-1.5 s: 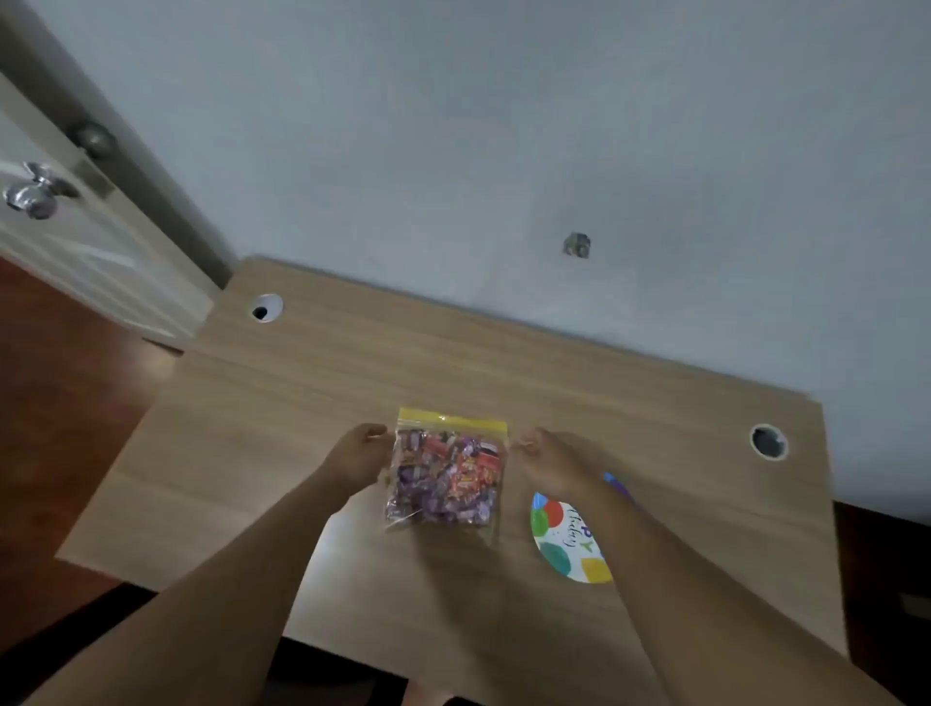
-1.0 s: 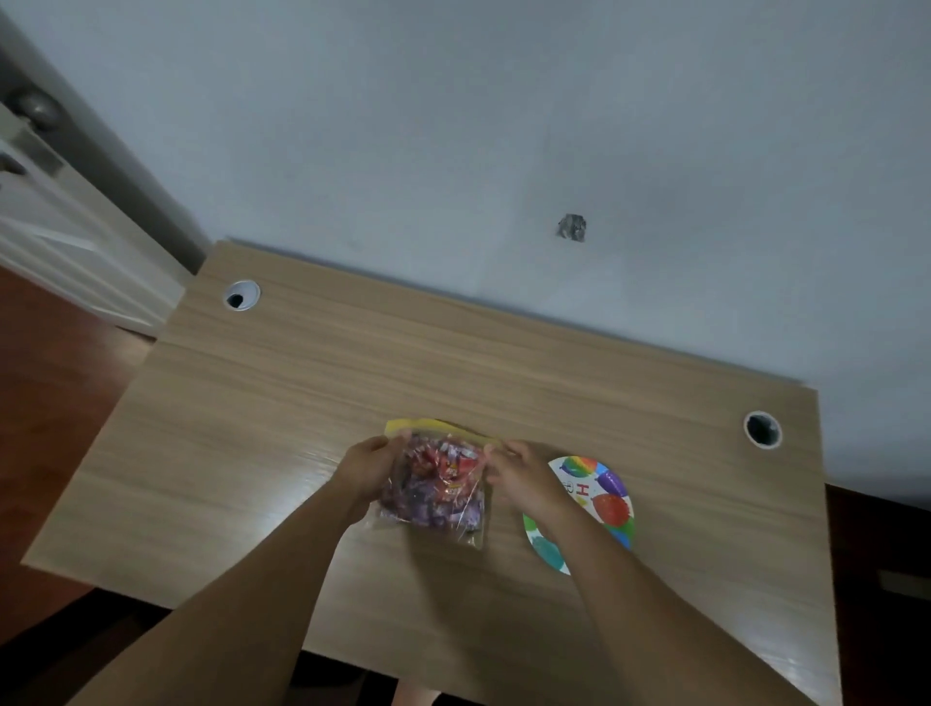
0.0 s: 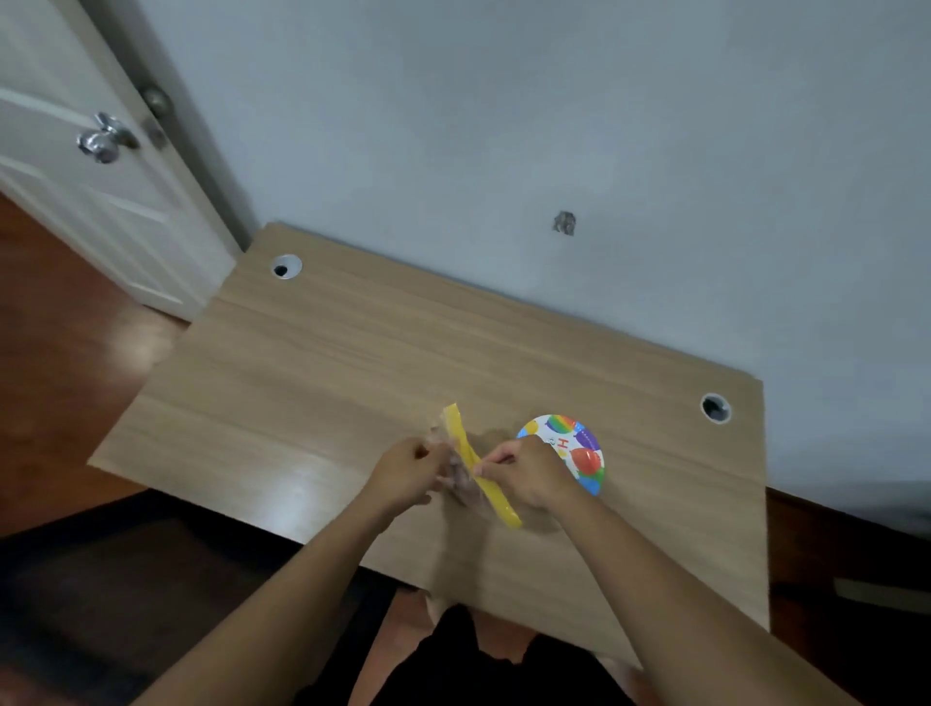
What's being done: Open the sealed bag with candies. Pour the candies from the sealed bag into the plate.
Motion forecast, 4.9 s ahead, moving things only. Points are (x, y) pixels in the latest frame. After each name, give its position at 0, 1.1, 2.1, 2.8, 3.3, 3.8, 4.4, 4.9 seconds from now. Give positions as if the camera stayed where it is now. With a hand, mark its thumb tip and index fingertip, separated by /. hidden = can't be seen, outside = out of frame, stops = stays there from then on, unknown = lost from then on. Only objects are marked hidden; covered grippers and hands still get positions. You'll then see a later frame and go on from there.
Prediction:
clear zip bag with yellow seal: (465, 466) (489, 448) (476, 454) (538, 471) (574, 477) (563, 502) (556, 508) (558, 515)
bunch of wrapped candies: (457, 479) (483, 448) (476, 453) (538, 479) (565, 511) (557, 520) (556, 508) (567, 476)
left hand: (451, 438)/(440, 465) (456, 428)/(459, 438) (429, 458)/(423, 448) (508, 467)/(515, 446) (545, 437)/(543, 456) (547, 472)/(535, 477) (549, 479)/(530, 482) (550, 490)/(535, 485)
right hand: (475, 470)/(480, 474) (526, 436)/(525, 445) (531, 442)/(528, 436) (564, 430)/(558, 434) (642, 447)/(577, 450) (581, 490)/(566, 497) (578, 501)/(568, 507) (581, 503)/(563, 493)

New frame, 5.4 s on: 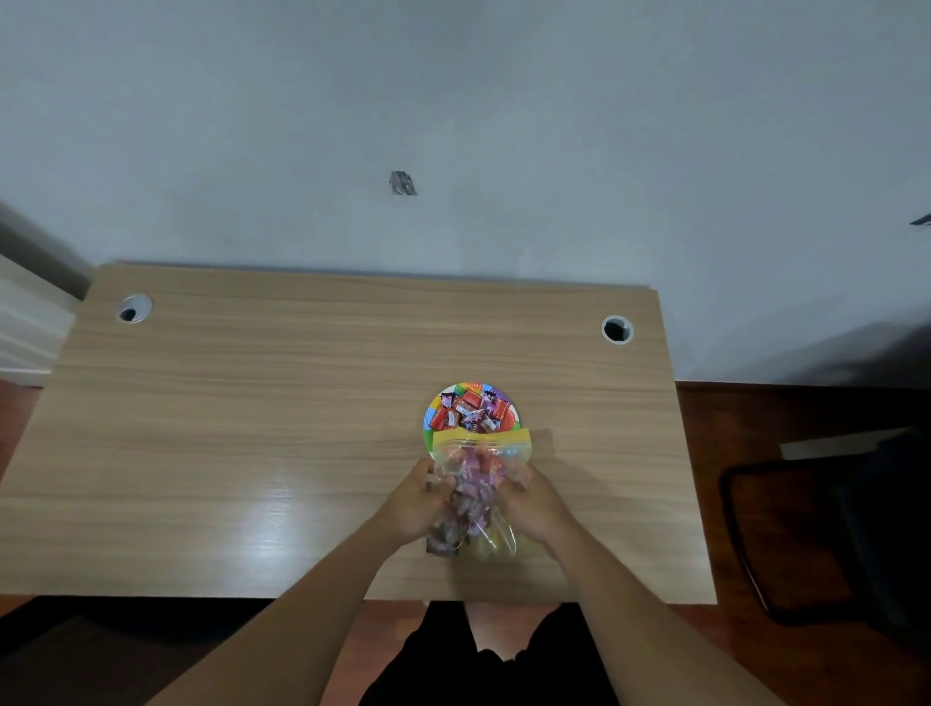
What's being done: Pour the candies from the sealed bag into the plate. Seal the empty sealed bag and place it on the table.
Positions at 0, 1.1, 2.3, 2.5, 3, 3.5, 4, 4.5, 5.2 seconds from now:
clear zip bag with yellow seal: (476, 491) (481, 509) (480, 471) (471, 480) (449, 476) (425, 481) (409, 475) (396, 471) (392, 470)
left hand: (455, 474)/(450, 469) (453, 500)/(443, 504) (443, 499)/(431, 475) (432, 496)/(411, 485) (399, 469)/(409, 462) (398, 458)/(395, 463) (394, 451)/(390, 450) (381, 444)/(372, 450) (377, 439)/(374, 441)
right hand: (499, 480)/(484, 469) (505, 507)/(501, 497) (508, 494)/(509, 480) (502, 494)/(512, 489) (479, 489)/(499, 503) (420, 477)/(428, 443) (408, 454)/(421, 456) (384, 450)/(395, 455) (388, 441)/(399, 447)

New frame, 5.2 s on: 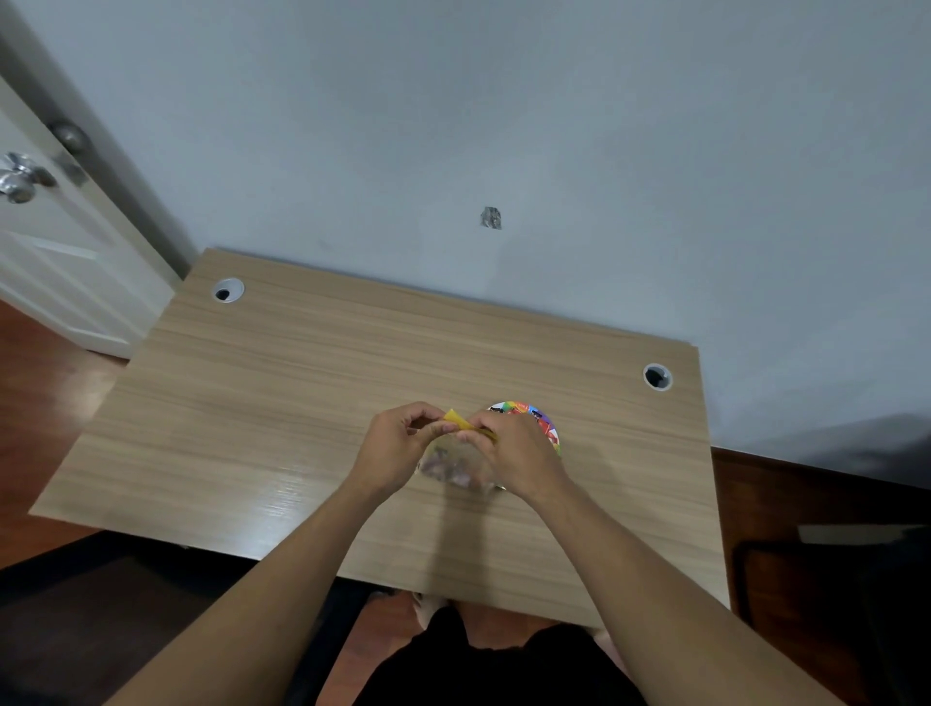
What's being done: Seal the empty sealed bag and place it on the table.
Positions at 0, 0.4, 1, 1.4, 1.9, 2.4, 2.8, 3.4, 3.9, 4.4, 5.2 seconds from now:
clear zip bag with yellow seal: (460, 459) (460, 459) (461, 457) (456, 445) (448, 432) (433, 421) (427, 424) (421, 427) (445, 438) (447, 437) (443, 446)
left hand: (451, 428)/(447, 430) (450, 431)/(452, 429) (446, 427)/(451, 429) (435, 415)/(439, 414) (415, 398)/(421, 402) (371, 386)/(377, 391) (359, 390)/(366, 393) (352, 406)/(361, 411) (432, 429)/(429, 395) (449, 423)/(441, 418) (451, 422)/(437, 424)
right hand: (461, 431)/(467, 439) (459, 436)/(464, 435) (455, 436)/(464, 437) (453, 420)/(463, 425) (459, 412)/(476, 414) (475, 419)/(489, 421) (475, 424)/(497, 429) (480, 421)/(485, 423) (462, 425)/(465, 421) (460, 418)/(466, 418) (457, 416)/(463, 418)

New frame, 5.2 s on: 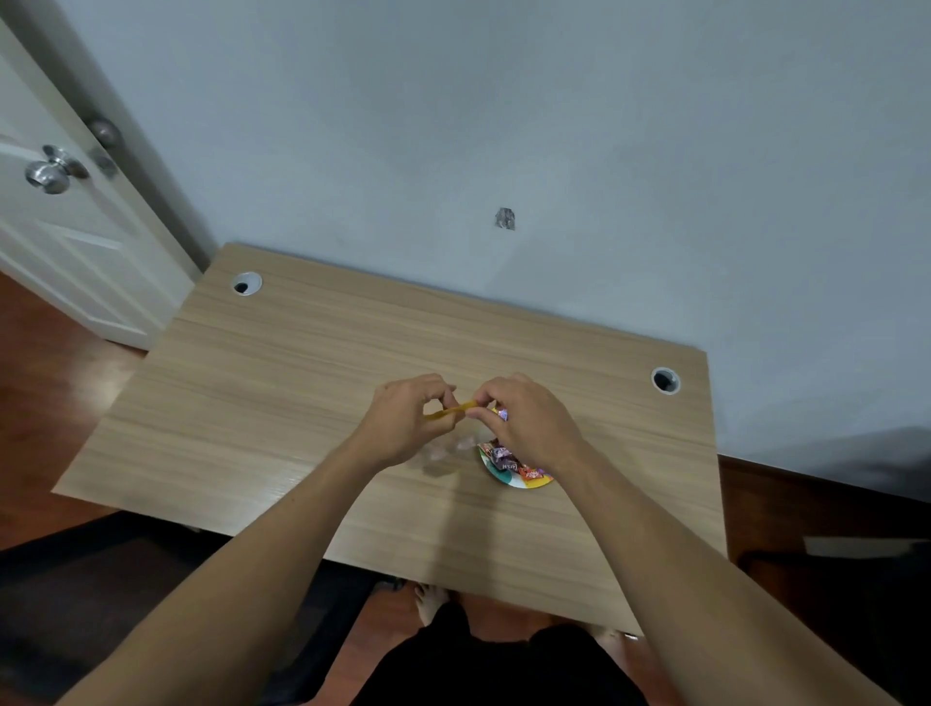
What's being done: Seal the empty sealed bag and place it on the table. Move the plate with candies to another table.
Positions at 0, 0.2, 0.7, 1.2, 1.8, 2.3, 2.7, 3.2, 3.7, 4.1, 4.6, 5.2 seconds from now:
clear zip bag with yellow seal: (452, 440) (451, 429) (447, 406) (440, 406) (425, 408) (402, 419) (402, 400) (397, 388) stops
colorful paper plate: (511, 461) (511, 461) (511, 461) (511, 461) (511, 461) (511, 461) (511, 461) (511, 461) (523, 439) (523, 444) (536, 451) (669, 521)
bunch of wrapped candies: (511, 460) (511, 460) (511, 460) (511, 460) (511, 460) (511, 460) (511, 460) (511, 460) (523, 438) (523, 443) (536, 450) (669, 520)
left hand: (462, 415)/(449, 415) (453, 406)/(440, 405) (426, 403)/(414, 398) (395, 409)/(379, 408) (362, 408)/(356, 408) (336, 401)/(323, 403) (334, 354)/(337, 350) (434, 395)/(437, 397) (477, 427)/(482, 421) (475, 439)/(479, 435) (491, 439)/(494, 438) (613, 485)/(620, 483)
right hand: (468, 408)/(475, 410) (477, 395)/(484, 395) (491, 377)/(497, 375) (493, 372)/(499, 372) (481, 373)/(487, 375) (450, 392)/(455, 395) (467, 369)/(462, 368) (577, 431)/(578, 433) (567, 457)/(563, 454) (565, 457)/(564, 458) (581, 469)/(578, 468) (716, 549)/(720, 555)

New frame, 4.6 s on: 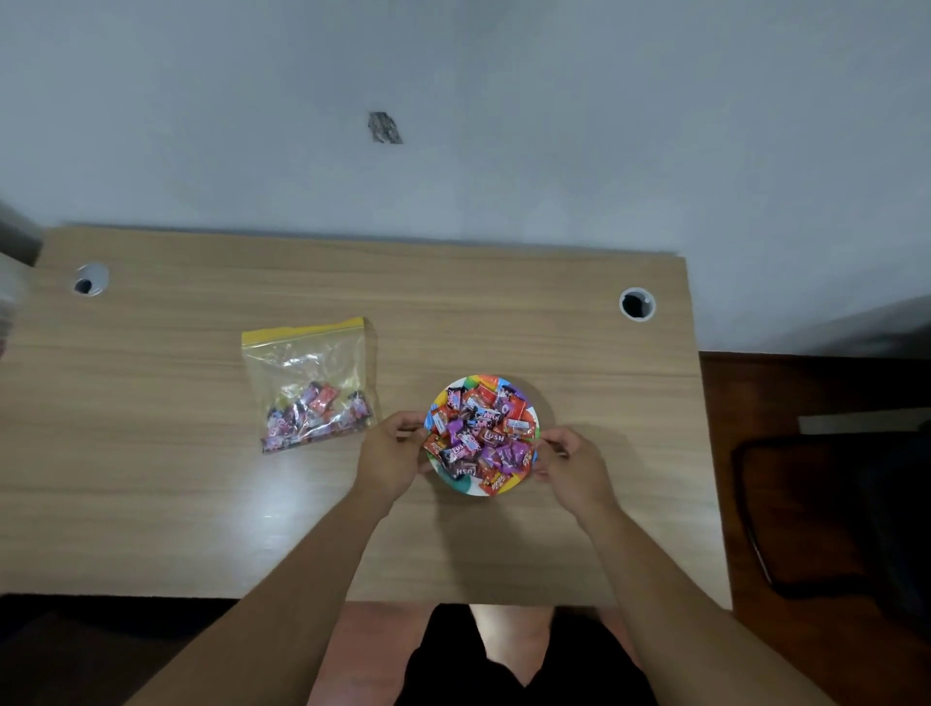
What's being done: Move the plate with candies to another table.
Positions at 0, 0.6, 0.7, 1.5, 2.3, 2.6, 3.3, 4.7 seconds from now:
colorful paper plate: (482, 435) (638, 520) (685, 555) outside outside outside outside outside
bunch of wrapped candies: (482, 434) (637, 516) (684, 551) outside outside outside outside outside
left hand: (423, 433)/(429, 428) (569, 485)/(578, 477) (612, 512)/(620, 506) outside outside outside outside outside
right hand: (540, 445)/(536, 443) (703, 542)/(707, 549) (757, 582)/(757, 591) outside outside outside outside outside

